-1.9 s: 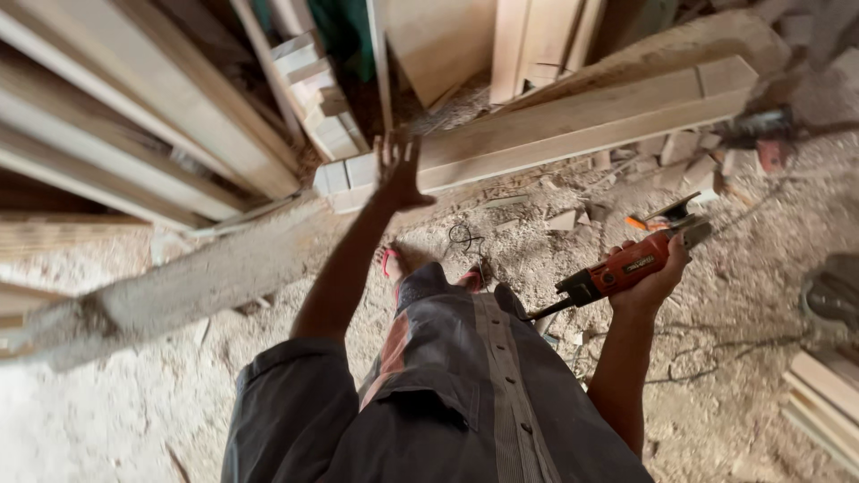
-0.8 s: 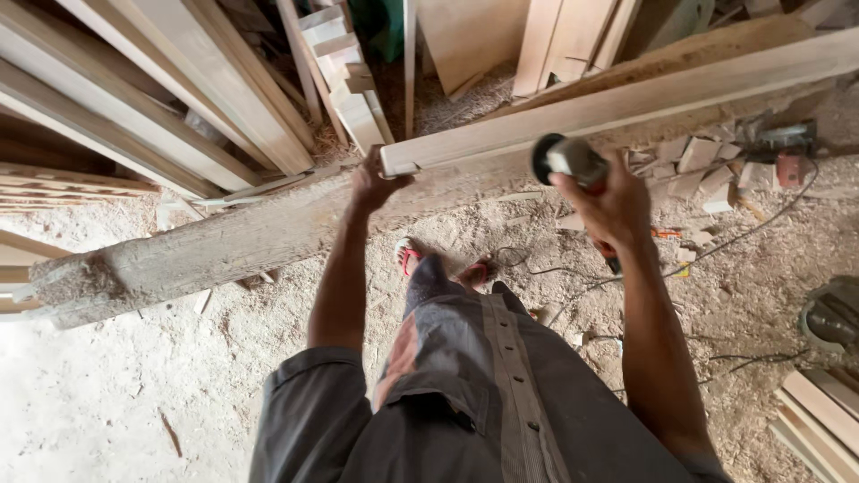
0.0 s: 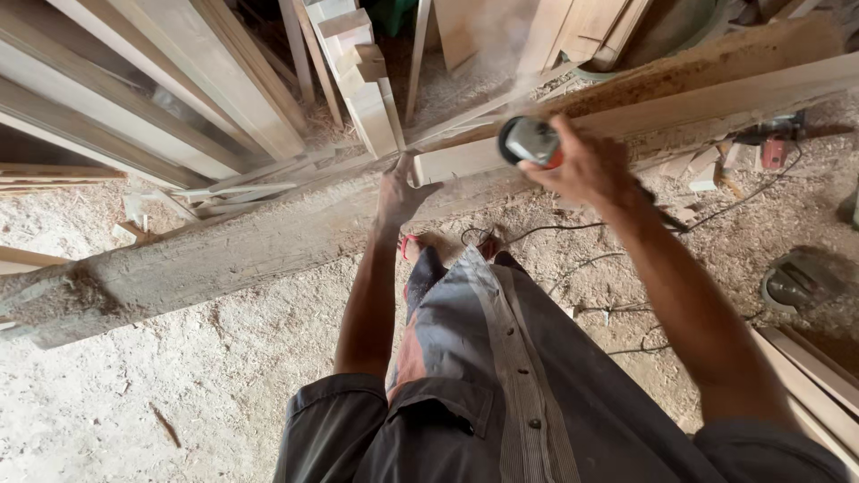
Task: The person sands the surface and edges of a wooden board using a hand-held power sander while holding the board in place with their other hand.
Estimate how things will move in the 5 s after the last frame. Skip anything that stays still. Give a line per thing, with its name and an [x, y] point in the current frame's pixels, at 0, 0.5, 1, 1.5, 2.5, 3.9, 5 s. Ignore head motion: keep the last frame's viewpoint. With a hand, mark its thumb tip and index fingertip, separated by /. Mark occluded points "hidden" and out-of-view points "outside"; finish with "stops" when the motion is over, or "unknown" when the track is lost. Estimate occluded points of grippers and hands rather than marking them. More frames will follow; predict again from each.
red corded power sander: [566, 161] [750, 144] [561, 157] [769, 147] hidden [747, 230] [474, 221]
long pale grooved wooden board: [644, 115] [657, 123] [674, 119] [653, 142] [633, 135] [611, 115] [611, 111]
left hand: [441, 181]/[423, 154] [437, 183]/[418, 157] [444, 183]/[429, 163] [449, 178]/[440, 166] [447, 187]/[438, 165] [429, 217]/[420, 145] [414, 153]/[412, 152]
right hand: [527, 170]/[553, 130] [693, 141]/[743, 115] [522, 170]/[541, 127] [718, 154]/[768, 113] unknown

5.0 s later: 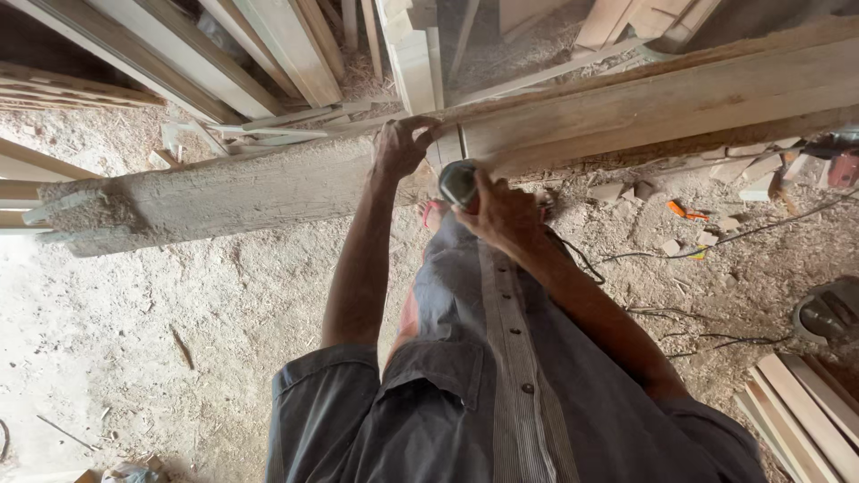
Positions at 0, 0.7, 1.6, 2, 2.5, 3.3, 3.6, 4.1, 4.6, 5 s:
red corded power sander: [491, 208] [736, 173] [740, 173] [610, 199] [485, 223] [491, 175] [573, 169] [501, 171] [569, 145] [733, 120]
long pale grooved wooden board: [658, 110] [643, 122] [622, 121] [666, 118] [657, 122] [656, 116] [651, 115] [650, 116] [668, 104] [660, 117]
left hand: [440, 128]/[438, 126] [441, 149]/[421, 125] [427, 140]/[415, 132] [443, 138]/[439, 143] [470, 126]/[469, 130] [379, 133]/[386, 130] [407, 148]/[415, 141] [376, 135]/[391, 121] [437, 124]/[434, 121] [439, 122]/[434, 128]
right hand: [458, 213]/[477, 167] [699, 171]/[744, 136] [705, 171]/[742, 135] [574, 202]/[608, 160] [453, 227]/[480, 184] [458, 180]/[484, 138] [544, 168]/[578, 139] [472, 170]/[493, 143] [532, 146]/[561, 105] [689, 121]/[742, 86]

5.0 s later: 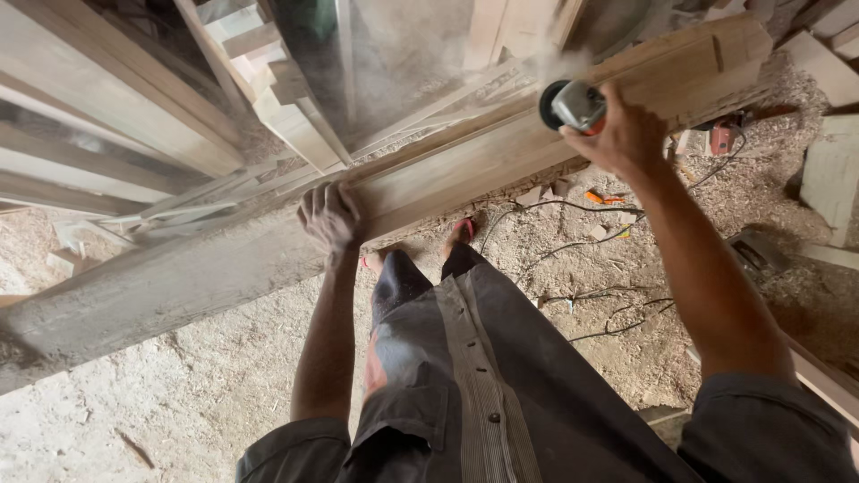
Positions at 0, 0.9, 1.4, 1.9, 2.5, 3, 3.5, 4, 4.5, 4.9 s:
red corded power sander: [604, 127] [532, 169] [706, 117] [792, 91] [534, 175] [648, 114] [781, 67] [588, 139] [648, 293] [672, 326]
long pale grooved wooden board: [544, 134] [553, 122] [550, 136] [546, 129] [525, 125] [524, 127] [542, 125] [541, 111] [548, 130] [518, 146]
left hand: [340, 180]/[338, 184] [343, 177]/[340, 174] [355, 189]/[339, 187] [357, 194]/[336, 189] [346, 186]/[331, 183] [347, 183]/[336, 184] [334, 182]/[334, 184] [331, 177]/[330, 179] [528, 186]/[520, 106] [475, 194]/[471, 150]
right hand: [568, 135]/[603, 97] [498, 177]/[522, 142] [658, 125]/[710, 82] [746, 90]/[821, 39] [502, 178]/[507, 139] [610, 118]/[646, 65] [734, 74]/[817, 19] [553, 140]/[581, 98] [645, 265]/[670, 262] [687, 290]/[699, 298]

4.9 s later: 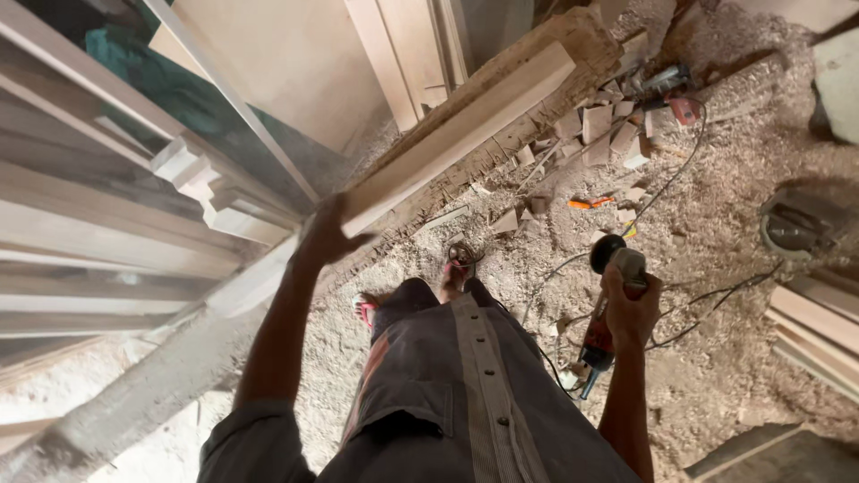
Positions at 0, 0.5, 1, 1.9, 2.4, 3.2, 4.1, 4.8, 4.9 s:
red corded power sander: [612, 311] [490, 179] [411, 184] [499, 103] [356, 209] [311, 244] [601, 133] [566, 262] [571, 263]
long pale grooved wooden board: [396, 181] [415, 157] [410, 162] [413, 156] [391, 162] [379, 167] [400, 156] [315, 118] [275, 102]
left hand: [367, 233]/[356, 197] [338, 249]/[316, 221] [273, 292]/[251, 276] [276, 291]/[253, 275] [272, 281]/[245, 268] [281, 276]/[257, 257] [276, 288]/[231, 272] [239, 176]/[179, 181] [206, 157]/[142, 158]
right hand: [608, 269]/[635, 274] [456, 187]/[478, 150] [380, 204]/[379, 160] [471, 134]/[483, 79] [336, 234]/[332, 190] [295, 266]/[291, 225] [577, 100]/[613, 71] [581, 217]/[601, 225] [585, 218]/[606, 227]

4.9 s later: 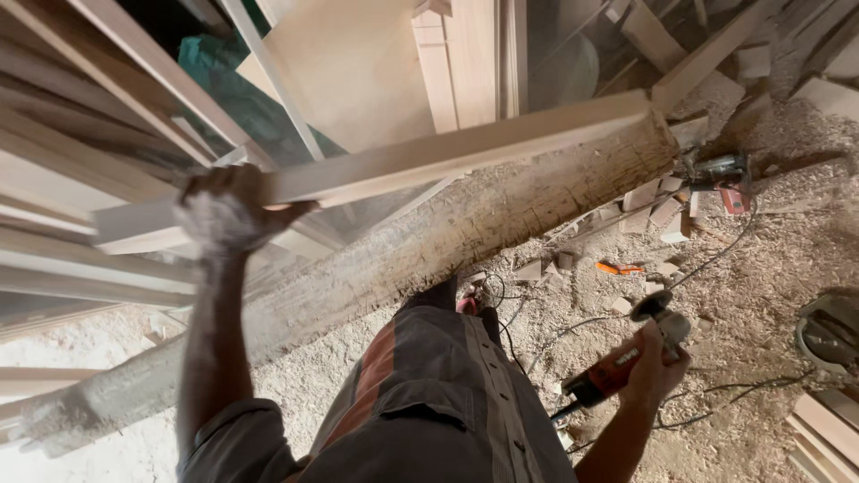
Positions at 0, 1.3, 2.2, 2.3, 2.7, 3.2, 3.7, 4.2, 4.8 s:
red corded power sander: [623, 365] [615, 409] [635, 333] [632, 330] [627, 318] [533, 298] [352, 263] [431, 235] [610, 176]
long pale grooved wooden board: [389, 169] [384, 140] stops
shorter pinkish grooved wooden board: [474, 60] [512, 34] [416, 119] [414, 144] [473, 214] [462, 200] [476, 194] [466, 207] [448, 210]
left hand: [311, 195]/[257, 185] outside [316, 132]/[305, 115] [277, 209]/[276, 189] [348, 299]/[331, 267] [332, 277]/[312, 248] [339, 268]/[322, 242] [329, 269]/[311, 249] [329, 269]/[303, 252]
right hand: [651, 326]/[670, 338] [657, 381]/[667, 407] [674, 307]/[686, 318] [672, 301]/[682, 310] [653, 284]/[669, 290] [509, 268]/[541, 257] [327, 278]/[340, 237] [404, 250]/[417, 208] [566, 193]/[601, 146]

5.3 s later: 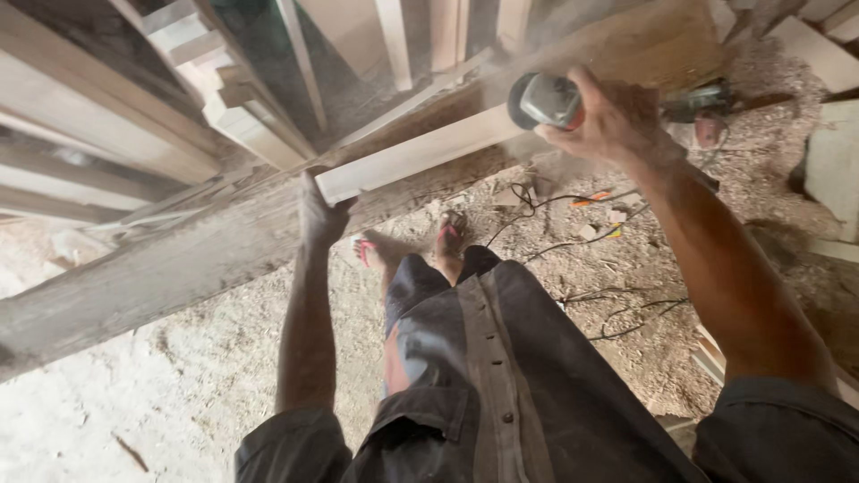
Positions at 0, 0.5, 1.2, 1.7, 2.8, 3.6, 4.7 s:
red corded power sander: [588, 117] [423, 160] [550, 114] [644, 293] [451, 233] [465, 204] [546, 173]
shorter pinkish grooved wooden board: [497, 125] [521, 115] [508, 110] [538, 127] [489, 121] [481, 121] [472, 131]
left hand: [355, 194]/[328, 171] [359, 189]/[336, 163] [353, 186]/[331, 164] [463, 174]/[454, 131] [323, 176]/[322, 168] [326, 172]/[327, 163] [314, 185]/[316, 175]
right hand: [545, 140]/[573, 81] [398, 187]/[392, 126] [519, 138]/[552, 80] [659, 256]/[673, 262] [429, 240]/[441, 192] [439, 213]/[455, 170] [520, 187]/[540, 140]

